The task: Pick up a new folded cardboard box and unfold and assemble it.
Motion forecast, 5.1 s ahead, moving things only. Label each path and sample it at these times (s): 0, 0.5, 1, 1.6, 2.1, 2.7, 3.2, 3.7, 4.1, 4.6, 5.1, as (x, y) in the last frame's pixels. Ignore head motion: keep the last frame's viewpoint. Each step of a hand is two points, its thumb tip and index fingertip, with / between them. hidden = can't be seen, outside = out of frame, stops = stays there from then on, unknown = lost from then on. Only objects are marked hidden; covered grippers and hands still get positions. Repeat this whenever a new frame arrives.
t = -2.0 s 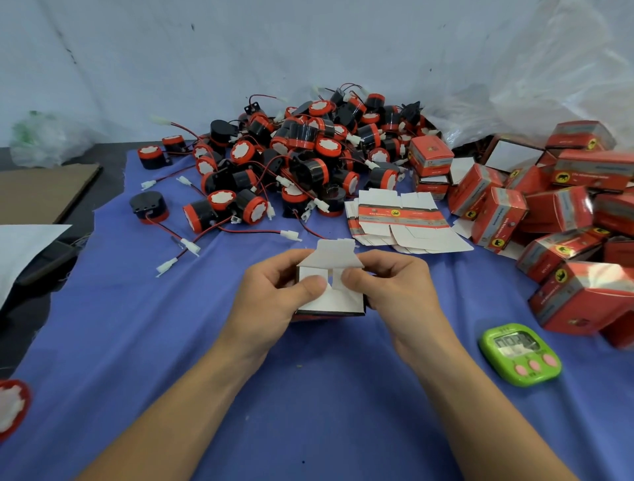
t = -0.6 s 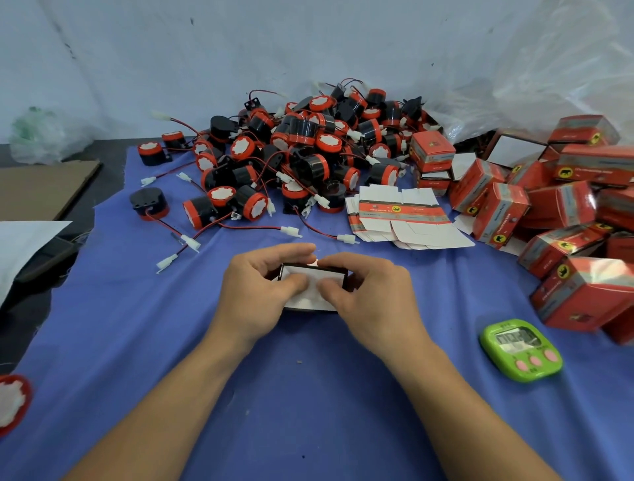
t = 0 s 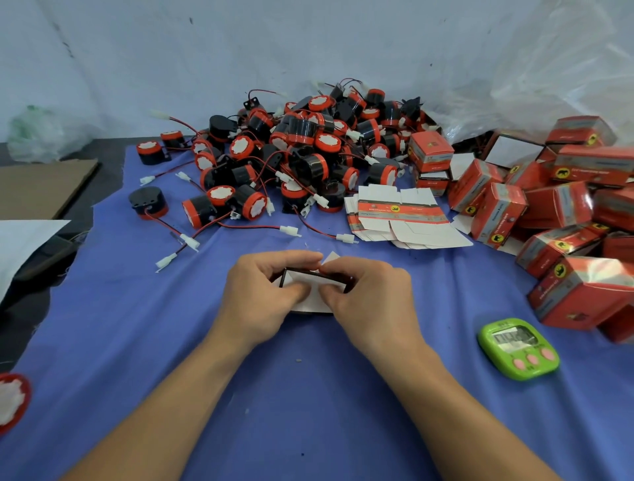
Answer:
red cardboard box with white flaps: (314, 289) (305, 287) (315, 286) (303, 259) (310, 269) (313, 259) (305, 260) (302, 262) (305, 293) (309, 291) (324, 283)
left hand: (302, 283)/(321, 253) (290, 263)/(301, 238) (309, 277)/(332, 256) (284, 293)/(303, 256) (339, 302)/(327, 294) (331, 295)/(327, 277) (330, 299)/(325, 295) (314, 279)/(314, 303) (293, 271)/(302, 261) (297, 273)/(307, 279) (313, 250)/(328, 260)
right hand: (325, 283)/(318, 264) (338, 288)/(316, 267) (333, 284)/(316, 259) (320, 278)/(334, 205) (349, 273)/(358, 294) (344, 274)/(330, 270) (338, 276)/(323, 271) (336, 269)/(323, 290) (337, 280)/(335, 299) (343, 274)/(348, 300) (355, 274)/(365, 296)

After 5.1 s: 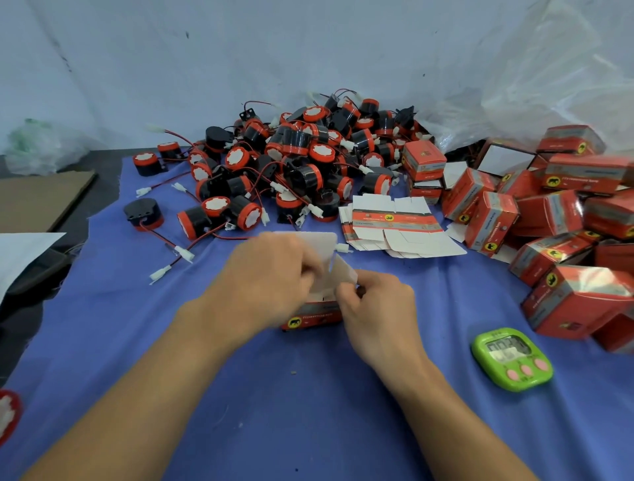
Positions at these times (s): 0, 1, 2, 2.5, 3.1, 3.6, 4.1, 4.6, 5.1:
red cardboard box with white flaps: (317, 295) (330, 269) (339, 266) (339, 274) (349, 265) (348, 268) (344, 284) (340, 306) (327, 294)
left hand: (305, 262)/(321, 272) (320, 279)/(327, 258) (306, 253)/(328, 250) (308, 258)/(323, 302) (317, 277)/(336, 244) (334, 280)/(341, 260) (307, 262)/(304, 228) (322, 295)/(326, 237) (292, 271)/(293, 273)
right hand: (348, 285)/(358, 307) (331, 287)/(338, 245) (342, 289)/(329, 268) (339, 290)/(323, 280) (329, 299)/(321, 288) (368, 324)/(354, 310) (412, 251)/(403, 235) (370, 271)/(351, 264) (354, 267)/(342, 254)

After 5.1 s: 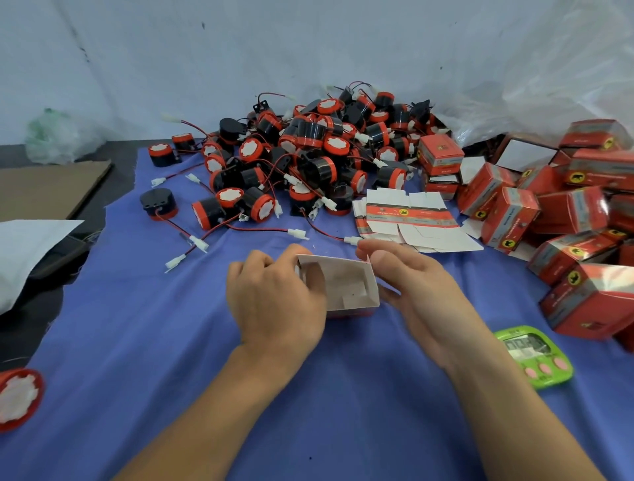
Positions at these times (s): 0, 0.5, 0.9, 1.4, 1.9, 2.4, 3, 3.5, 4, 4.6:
red cardboard box with white flaps: (342, 286) (346, 289) (334, 275) (325, 272) (325, 271) (332, 274) (334, 276) (336, 278) stops
left hand: (307, 262)/(307, 265) (320, 261)/(298, 224) (361, 321)/(364, 299) (350, 319)/(359, 296) (363, 316)/(363, 276) (367, 311)/(366, 296) (358, 307)/(362, 302) (362, 307)/(369, 301) (351, 313)/(362, 294) (307, 266)/(321, 234)
right hand: (370, 260)/(357, 247) (370, 271)/(352, 261) (360, 272)/(346, 256) (353, 276)/(342, 258) (355, 276)/(345, 263) (358, 273)/(347, 263) (361, 273)/(348, 263) (359, 275)/(349, 267) (359, 268)/(343, 266) (378, 275)/(359, 249)

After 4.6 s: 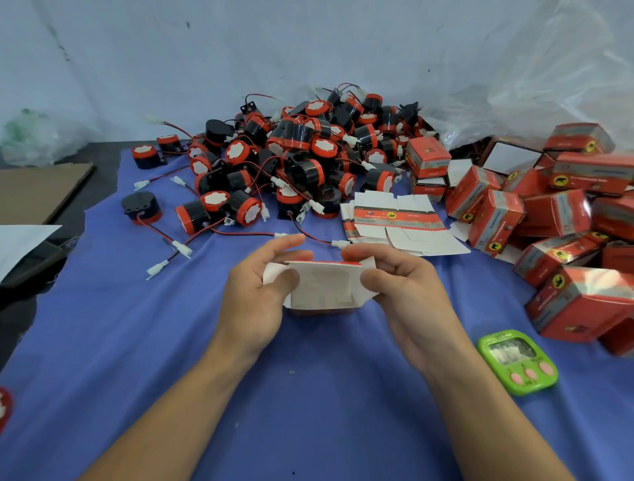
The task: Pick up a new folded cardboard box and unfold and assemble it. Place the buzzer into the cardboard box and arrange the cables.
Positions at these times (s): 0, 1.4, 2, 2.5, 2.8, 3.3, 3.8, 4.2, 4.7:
red cardboard box with white flaps: (324, 287) (267, 263) (279, 268) (286, 267) (286, 269) (309, 301) (309, 306) (312, 295) (303, 284)
black and red buzzer with cable: (307, 173) (285, 160) (331, 269) (351, 294) (335, 296) (305, 264) (304, 284) (309, 289) (309, 285)
left hand: (292, 272)/(306, 239) (233, 237)/(246, 243) (239, 245)/(246, 262) (247, 244)/(256, 259) (252, 244)/(258, 260) (290, 251)/(308, 250) (297, 256)/(305, 243) (287, 263)/(288, 233) (297, 250)/(299, 259)
right hand: (365, 281)/(346, 254) (302, 184)/(297, 169) (377, 282)/(337, 248) (368, 259)/(366, 267) (324, 316)/(335, 284) (318, 292)/(297, 234) (297, 308)/(293, 257) (365, 269)/(379, 290) (336, 295)/(328, 290)

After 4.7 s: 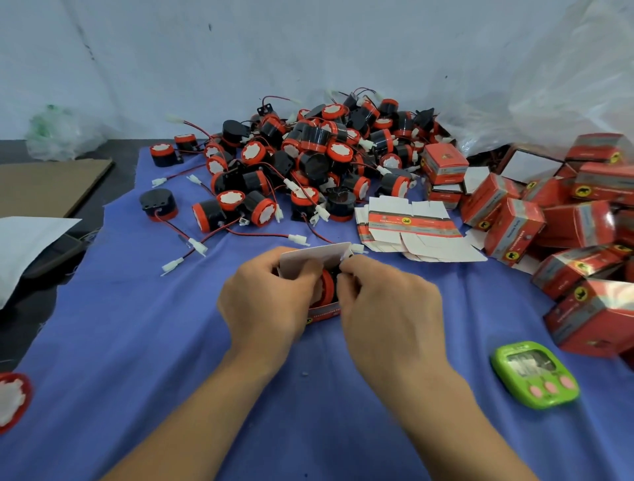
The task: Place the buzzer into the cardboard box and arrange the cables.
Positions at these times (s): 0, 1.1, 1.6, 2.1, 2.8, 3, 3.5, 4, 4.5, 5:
red cardboard box with white flaps: (319, 286) (318, 276) (325, 279) (336, 285) (336, 288) (333, 287) (335, 286) (334, 286) (339, 289) (343, 290)
black and red buzzer with cable: (325, 288) (310, 278) (311, 276) (328, 286) stops
left hand: (315, 252)/(316, 261) (323, 276)/(276, 218) (329, 281)/(316, 229) (337, 296)/(326, 235) (340, 293)/(330, 238) (343, 296)/(328, 242) (339, 297)/(330, 244) (337, 298)/(334, 248) (341, 296)/(343, 261) (342, 293)/(335, 245)
right hand: (351, 299)/(344, 293) (342, 303)/(322, 256) (336, 287)/(313, 274) (370, 294)/(349, 287) (374, 304)/(343, 300) (360, 277)/(354, 270) (368, 284)/(358, 279) (369, 282)/(356, 270) (366, 286)/(347, 284) (375, 275)/(343, 259)

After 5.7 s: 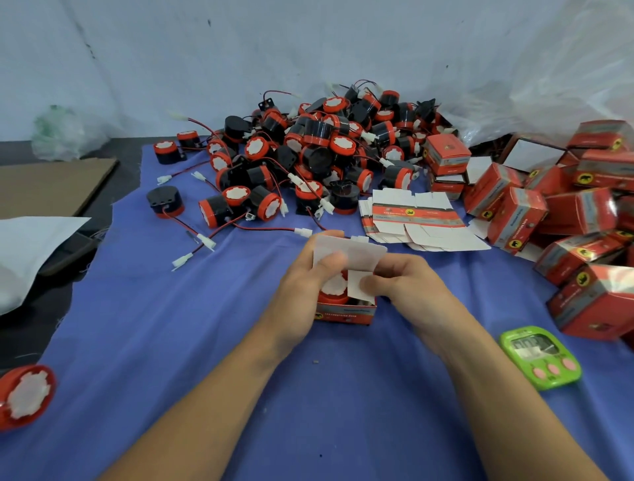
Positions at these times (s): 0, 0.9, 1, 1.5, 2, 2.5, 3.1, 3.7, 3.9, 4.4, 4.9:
left hand: (340, 251)/(351, 240) (332, 281)/(351, 270) (325, 290)/(352, 273) (338, 311)/(352, 272) (345, 293)/(351, 262) (339, 283)/(347, 253) (335, 280)/(351, 257) (330, 301)/(352, 260) (334, 278)/(351, 263) (324, 271)/(347, 265) (335, 276)/(347, 264)
right hand: (360, 286)/(343, 270) (355, 282)/(351, 272) (357, 284)/(348, 276) (364, 316)/(353, 281) (370, 310)/(357, 272) (349, 307)/(344, 245) (354, 278)/(348, 260) (357, 288)/(349, 261) (356, 293)/(350, 262) (356, 281)/(347, 262) (354, 281)/(346, 266)

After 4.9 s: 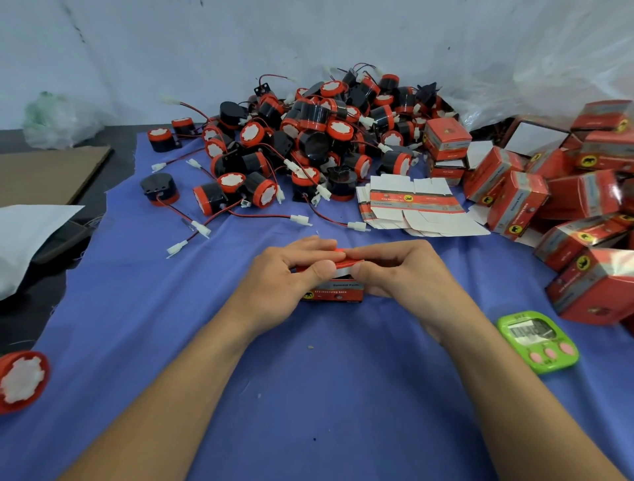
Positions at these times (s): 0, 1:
right hand: (350, 267)/(342, 252) (356, 280)/(345, 255)

